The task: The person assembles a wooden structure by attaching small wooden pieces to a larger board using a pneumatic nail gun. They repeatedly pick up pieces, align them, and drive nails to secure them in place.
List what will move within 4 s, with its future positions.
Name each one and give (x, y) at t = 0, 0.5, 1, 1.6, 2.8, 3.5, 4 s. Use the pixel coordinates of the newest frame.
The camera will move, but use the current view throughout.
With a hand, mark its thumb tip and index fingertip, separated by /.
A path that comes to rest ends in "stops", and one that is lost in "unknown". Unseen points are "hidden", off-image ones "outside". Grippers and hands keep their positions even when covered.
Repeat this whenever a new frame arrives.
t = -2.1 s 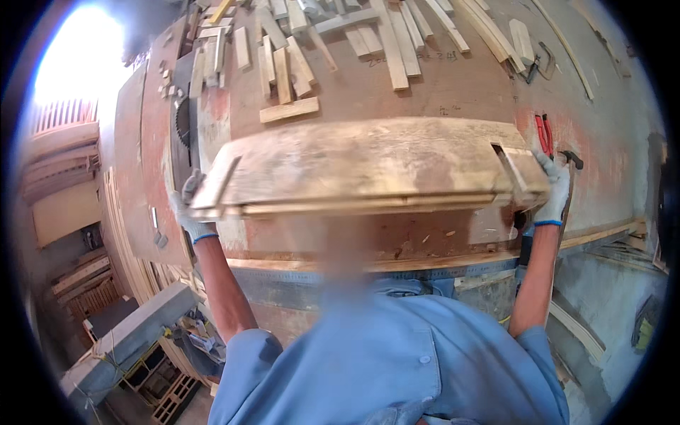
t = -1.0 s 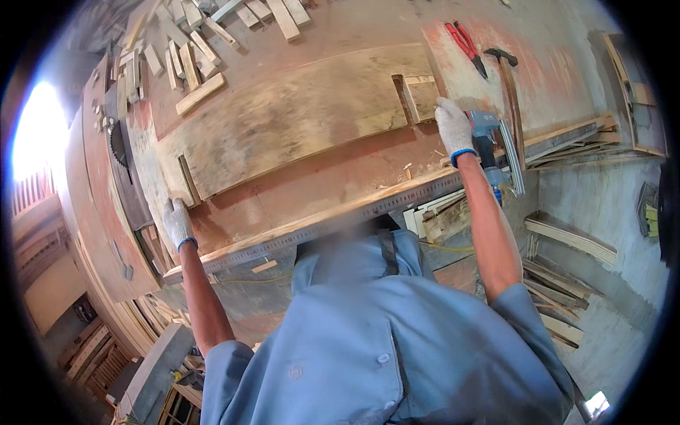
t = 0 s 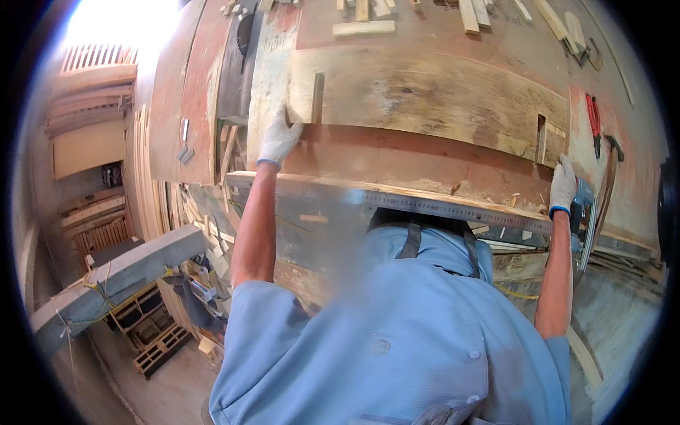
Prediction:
long slotted plywood board: (436, 98) (435, 98) (445, 107) (444, 113) (424, 119) (418, 121) (417, 122)
left hand: (299, 120)/(283, 102) (304, 107)/(277, 88) (310, 97)/(283, 79) (298, 106)/(275, 91) (305, 114)/(283, 91) (313, 108)/(285, 87) (310, 114)/(286, 87)
right hand: (560, 165)/(562, 157) (561, 153)/(571, 151) (536, 139)/(561, 148) (533, 152)/(562, 153) (556, 170)/(577, 166) (557, 173)/(576, 169) (558, 174)/(579, 173)

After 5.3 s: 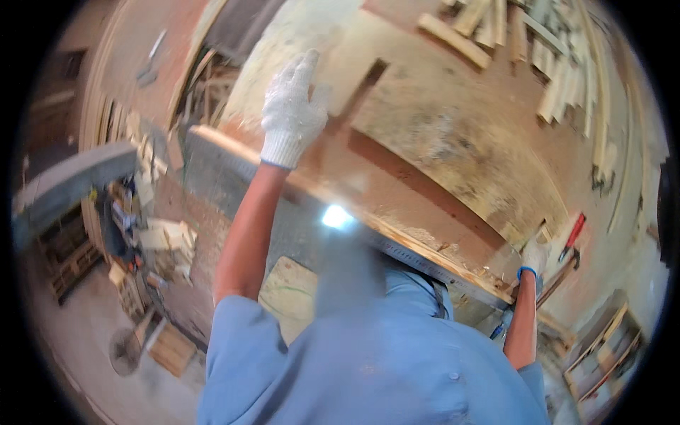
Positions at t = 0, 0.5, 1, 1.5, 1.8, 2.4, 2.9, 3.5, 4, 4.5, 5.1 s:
long slotted plywood board: (452, 143) (458, 161) (487, 173) (496, 167) (512, 179) (514, 180) (508, 175) (501, 176) stops
gray pneumatic nail gun: (508, 317) (508, 317) (508, 317) (508, 317) (508, 317) (508, 317) (519, 287) (563, 273) (563, 249) (539, 277) (530, 281)
left hand: (331, 86)/(322, 54) (504, 136)/(500, 127) (500, 141)/(512, 120) (522, 218)/(537, 207) (520, 211)/(535, 202) (518, 207)/(534, 199) (520, 214)/(535, 204) (522, 216)/(536, 205) stops
right hand: (535, 228)/(544, 240) (530, 225)/(540, 244) (530, 220)/(537, 240) (523, 222)/(536, 236) (527, 252)/(524, 251) (524, 282)/(528, 282) (510, 294)/(527, 294) (555, 287)/(551, 287) (553, 265)/(552, 265) (538, 287)/(536, 289) (527, 297)/(527, 294)

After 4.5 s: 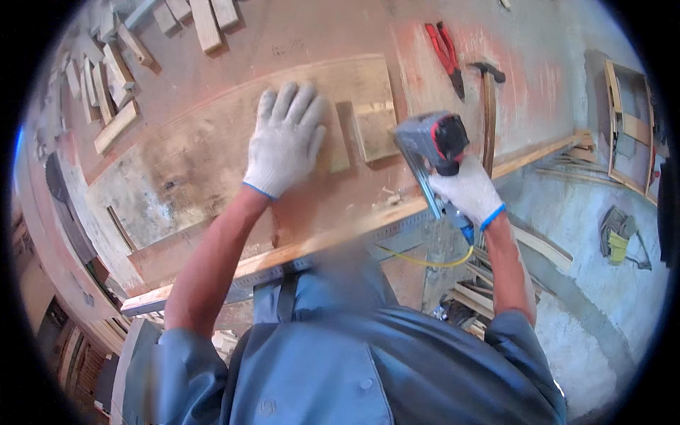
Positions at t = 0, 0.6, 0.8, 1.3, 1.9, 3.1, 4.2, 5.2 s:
long slotted plywood board: (234, 154) (227, 153) (224, 154) (222, 156) (220, 156) (220, 160) (210, 159) (171, 182)
gray pneumatic nail gun: (433, 152) (429, 167) (417, 162) (415, 121) (403, 81) (386, 159) (373, 126) (208, 123)
left hand: (317, 128)/(317, 98) (313, 124)/(314, 98) (313, 126)/(316, 98) (304, 110)/(295, 84) (297, 111)/(289, 83) (294, 112)/(291, 80) (115, 193)/(101, 181) (127, 191)/(110, 180)
right hand: (431, 173)/(436, 173) (427, 196)/(431, 187) (418, 193)/(422, 185) (415, 155)/(419, 152) (400, 112)/(410, 116) (388, 190)/(394, 181) (371, 167)/(383, 166) (214, 158)/(230, 162)

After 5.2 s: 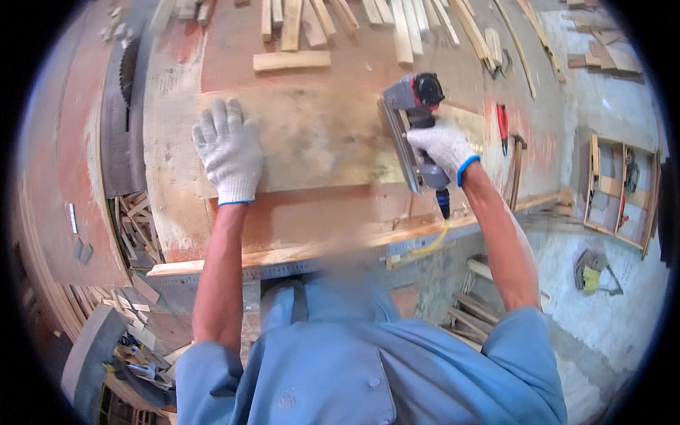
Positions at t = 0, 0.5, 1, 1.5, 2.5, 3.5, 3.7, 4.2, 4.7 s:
long slotted plywood board: (342, 138) (331, 136) (329, 133) (319, 129) stops
gray pneumatic nail gun: (414, 112) (376, 95) (306, 93) (264, 93) (237, 124) (248, 174) (268, 118) (276, 152) (287, 208)
left hand: (251, 126)/(233, 103) (251, 119)/(234, 99) (251, 124)/(233, 103) (226, 170)/(225, 149) (185, 215)/(180, 198) (181, 232)/(175, 218) stops
right hand: (409, 136)/(414, 145) (376, 119)/(380, 123) (307, 122)/(316, 126) (263, 127)/(274, 130) (240, 156)/(252, 159) (249, 201)/(259, 199) (267, 152)/(279, 156) (278, 187)/(287, 183) (289, 235)/(294, 222)

